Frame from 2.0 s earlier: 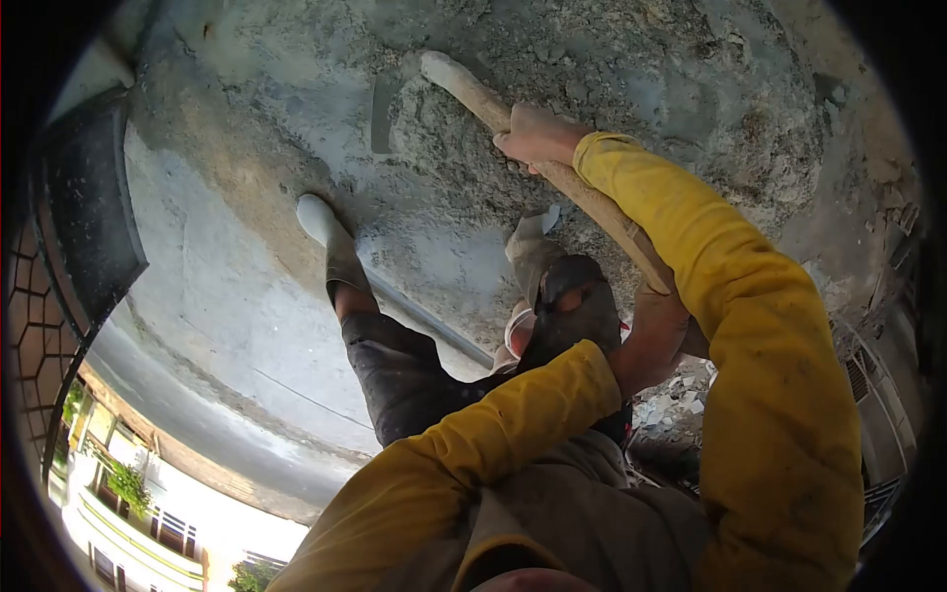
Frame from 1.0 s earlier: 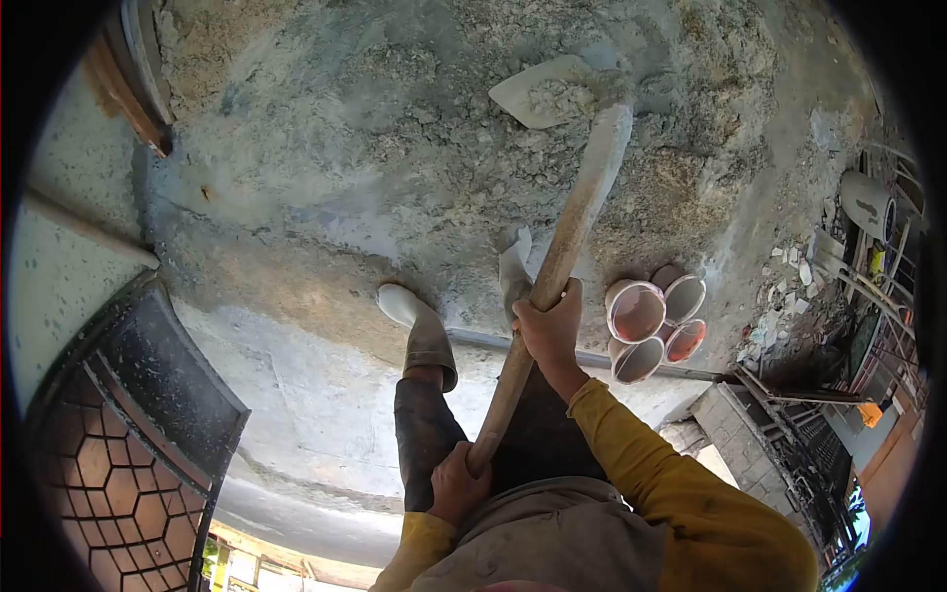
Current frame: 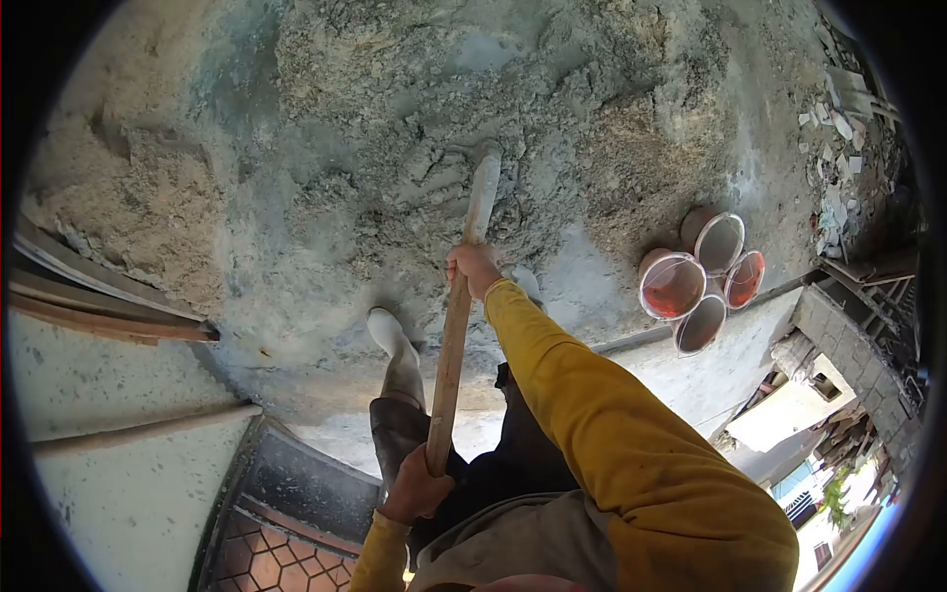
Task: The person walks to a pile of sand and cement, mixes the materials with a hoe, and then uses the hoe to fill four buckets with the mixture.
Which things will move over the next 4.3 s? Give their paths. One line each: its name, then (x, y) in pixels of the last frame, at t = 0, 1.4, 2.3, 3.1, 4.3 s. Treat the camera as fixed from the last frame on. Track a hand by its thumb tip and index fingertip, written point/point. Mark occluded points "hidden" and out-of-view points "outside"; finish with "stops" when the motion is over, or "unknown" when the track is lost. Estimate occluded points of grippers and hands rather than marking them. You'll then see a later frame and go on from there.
hoe with wooden handle: (468, 266) (384, 269) (467, 266) (435, 358) (382, 207)
left hand: (448, 478)/(440, 460) (191, 342)/(190, 327) (362, 203)/(380, 199) (348, 253)/(360, 257) (211, 27)/(224, 27)
right hand: (448, 254)/(452, 258) (338, 316)/(344, 311) (487, 257)/(486, 259) (437, 336)/(433, 335) (360, 166)/(357, 170)

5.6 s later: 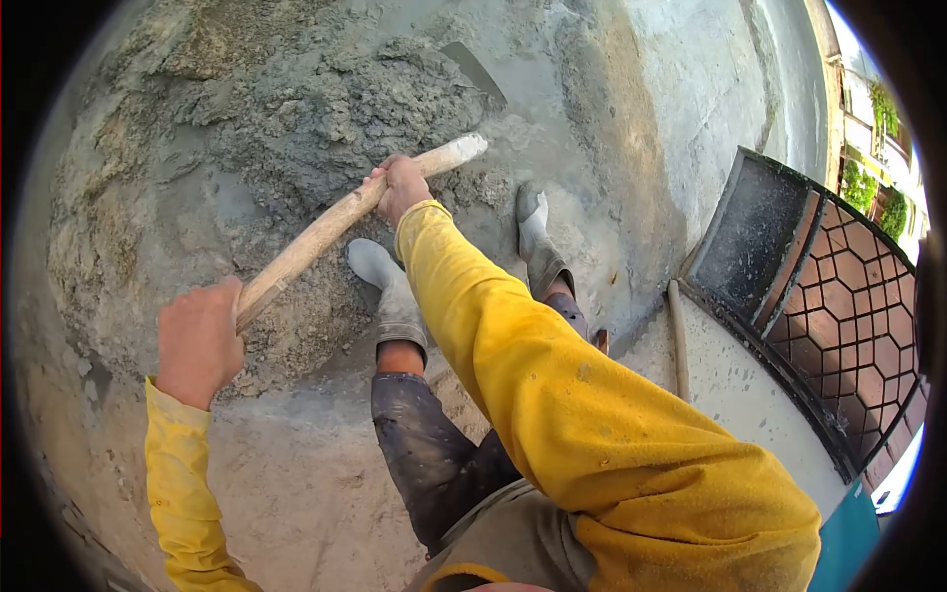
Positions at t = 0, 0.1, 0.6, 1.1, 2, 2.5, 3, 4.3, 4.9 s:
hoe with wooden handle: (370, 195) (363, 223) (537, 169) (639, 97) (512, 170) (377, 208) (361, 155) (427, 147) (439, 91)
left hand: (226, 332)/(231, 314) (225, 405)/(225, 391) (437, 344)/(433, 337) (657, 219)/(648, 212) (470, 325)/(457, 299) (326, 481)/(314, 467) (479, 436)/(446, 404) (667, 175)/(653, 179) (683, 161)/(664, 162)
right hand: (388, 165)/(389, 166) (363, 196)/(366, 199) (511, 167)/(527, 165) (621, 70)/(624, 73) (505, 127)/(508, 129) (319, 269)/(337, 257) (346, 177)/(358, 183) (418, 159)/(423, 151) (427, 104)/(430, 98)

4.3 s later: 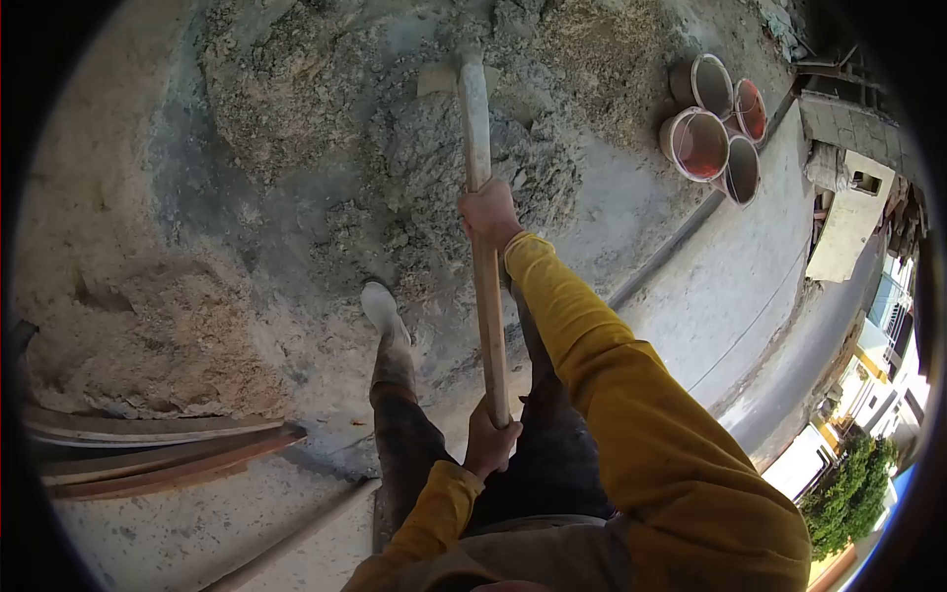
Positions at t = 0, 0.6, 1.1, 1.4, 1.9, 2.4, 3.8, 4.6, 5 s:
hoe with wooden handle: (481, 215) (531, 218) (567, 185) (579, 247) (547, 224) (388, 245) (540, 139) (561, 242) (374, 216)
left hand: (516, 424)/(507, 415) (535, 432)/(525, 418) (535, 399)/(523, 387) (501, 493)/(494, 479) (466, 197)/(485, 189) (213, 328)/(216, 316) (463, 363)/(462, 343) (443, 280)/(453, 261) (188, 276)/(203, 256)
right hand: (467, 208)/(472, 211) (516, 210)/(519, 211) (549, 182)/(549, 184) (580, 258)/(578, 259) (576, 227)/(574, 230) (378, 233)/(379, 237) (531, 113)/(531, 126) (599, 225)/(598, 228) (406, 200)/(404, 201)

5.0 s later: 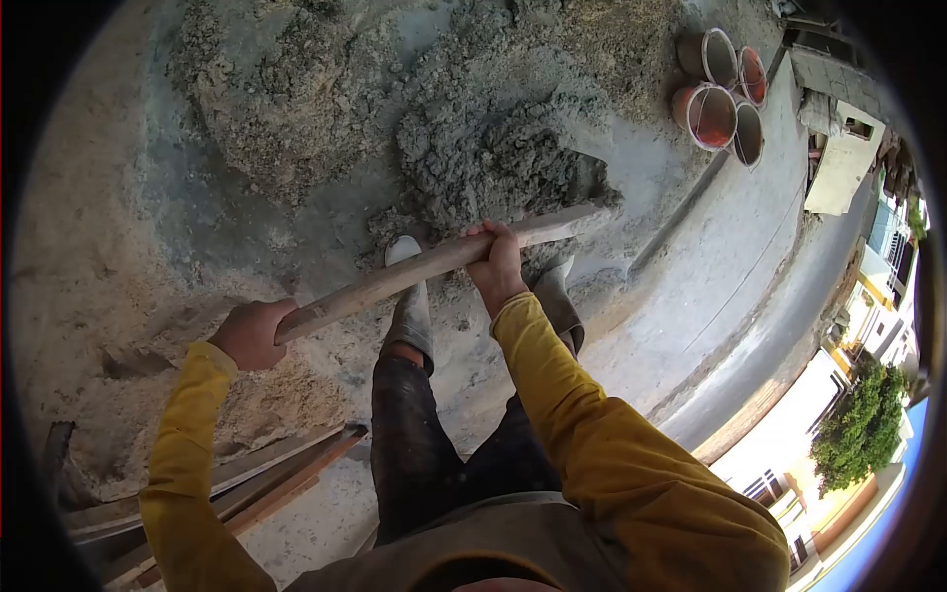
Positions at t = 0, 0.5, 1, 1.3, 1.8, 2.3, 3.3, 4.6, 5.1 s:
hoe with wooden handle: (473, 249) (522, 255) (650, 174) (581, 208) (590, 210) (574, 174) (543, 178) (592, 234) (754, 254)
cement-stained red bucket: (707, 115) (707, 115) (707, 115) (707, 115) (707, 115) (705, 123) (675, 119) stops
left hand: (283, 347)/(291, 321) (445, 464)/(436, 442) (599, 330)/(584, 308) (583, 409)/(553, 385) (625, 405)/(596, 386) (640, 361)/(635, 348) (618, 373)/(620, 358) (618, 417)/(597, 400) (872, 383)/(831, 309)
right hand: (489, 222)/(486, 222) (509, 231)/(512, 238) (635, 139)/(635, 144) (555, 181)/(551, 184) (638, 160)/(623, 171) (684, 139)/(679, 136) (732, 165)/(720, 161) (566, 193)/(564, 202) (667, 170)/(671, 176)

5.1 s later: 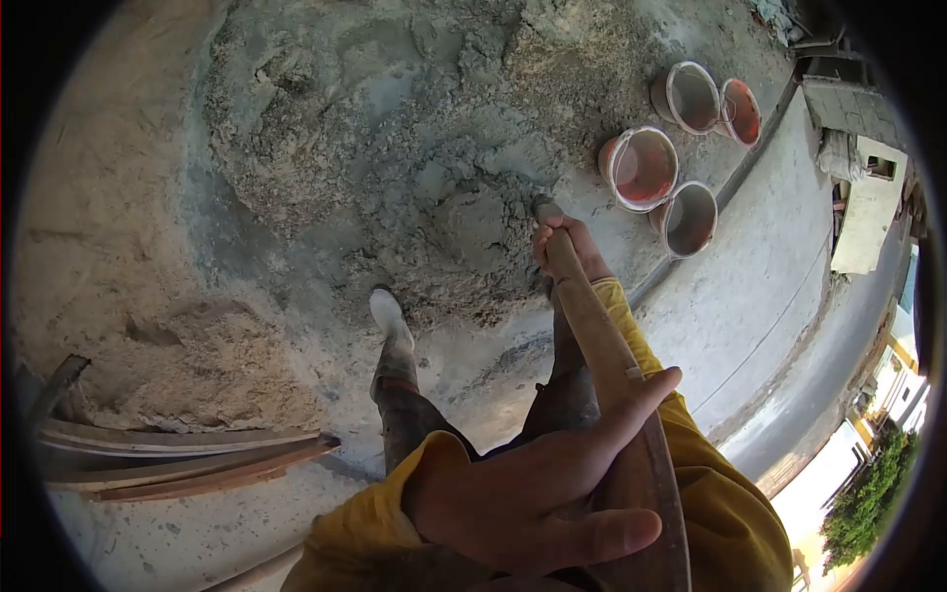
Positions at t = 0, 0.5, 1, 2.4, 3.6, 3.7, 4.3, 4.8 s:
hoe with wooden handle: (580, 303) (711, 256) (613, 233) (620, 264) (509, 310) (534, 307) (784, 355) (667, 257)
left hand: (636, 517)/(634, 377) (656, 510)/(668, 375) (455, 322)/(458, 301) (468, 411)/(480, 358) (478, 450)/(494, 382) (533, 462)/(542, 385) (873, 503)/(842, 454) (532, 314)/(542, 284)
right hand: (550, 219)/(552, 225) (704, 191)/(704, 196) (614, 217)/(615, 213) (667, 200)/(666, 198) (517, 259)/(518, 263) (530, 258)/(530, 262) (730, 274)/(728, 277) (687, 243)/(687, 244)

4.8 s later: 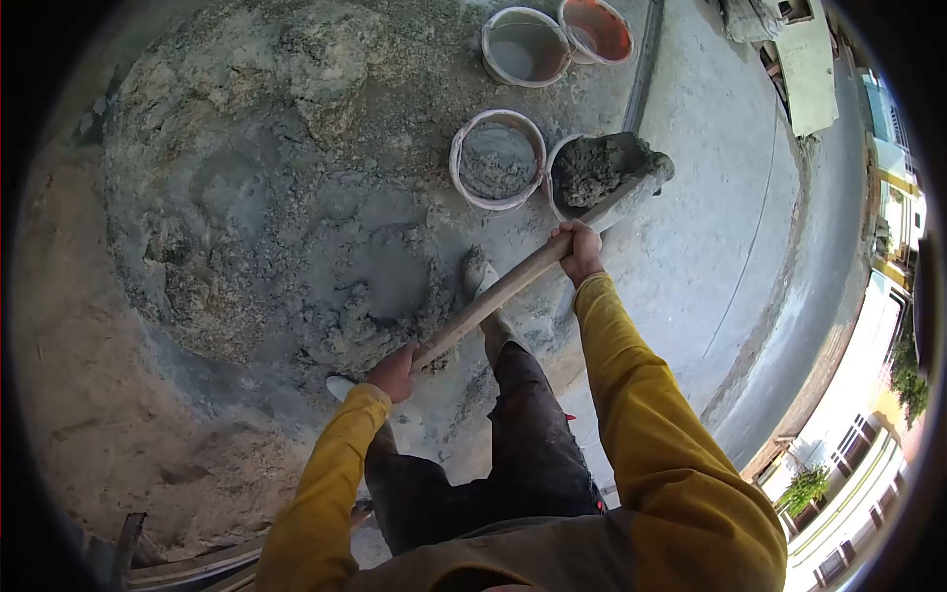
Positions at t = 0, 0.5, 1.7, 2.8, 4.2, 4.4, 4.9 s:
hoe with wooden handle: (540, 259) (431, 346) (557, 390) (369, 406) (326, 421) (331, 420) (328, 384)
left hand: (412, 385)/(414, 349) (363, 505)/(358, 478) outside (334, 546)/(325, 511) (297, 468)/(285, 459) (280, 464)/(269, 459) (264, 460)/(255, 452)
right hand: (567, 225)/(567, 226) (414, 334)/(413, 329) (550, 259)/(548, 267) (374, 355)/(377, 351) (605, 434)/(598, 406) (639, 432)/(637, 404) (656, 355)/(649, 331)

